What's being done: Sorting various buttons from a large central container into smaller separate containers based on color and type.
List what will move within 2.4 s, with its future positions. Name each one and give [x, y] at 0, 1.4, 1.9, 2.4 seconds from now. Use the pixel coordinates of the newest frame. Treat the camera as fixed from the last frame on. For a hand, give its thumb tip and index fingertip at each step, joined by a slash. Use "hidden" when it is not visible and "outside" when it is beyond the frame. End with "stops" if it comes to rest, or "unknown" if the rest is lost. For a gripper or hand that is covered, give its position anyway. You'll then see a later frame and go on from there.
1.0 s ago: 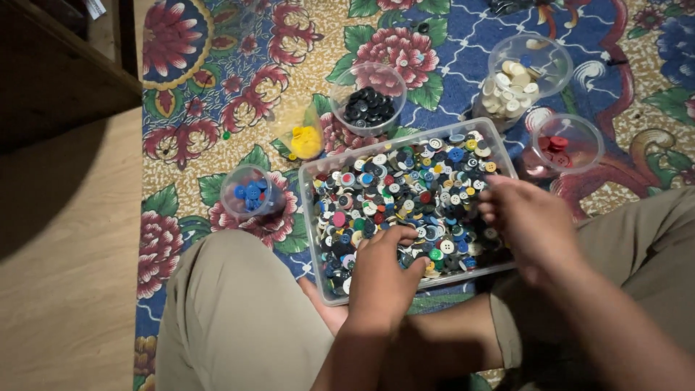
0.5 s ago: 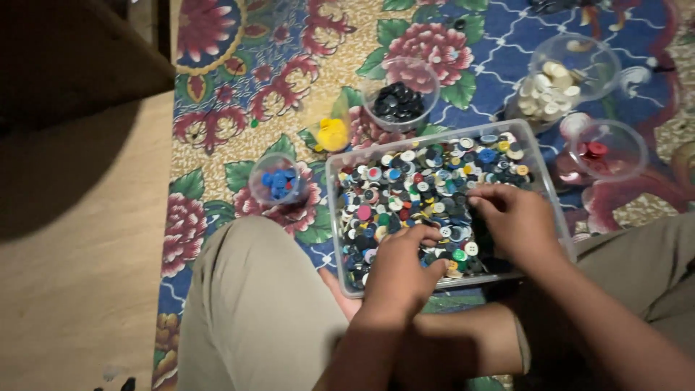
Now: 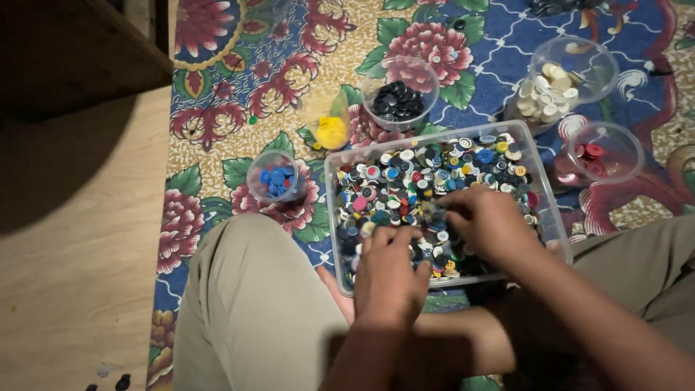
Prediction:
left hand: [424, 268]/[420, 236] [384, 224]/[383, 214] [392, 252]/[393, 243] [403, 225]/[406, 217]
right hand: [453, 220]/[444, 204] [418, 227]/[414, 213] [449, 226]/[448, 219] [507, 206]/[488, 204]

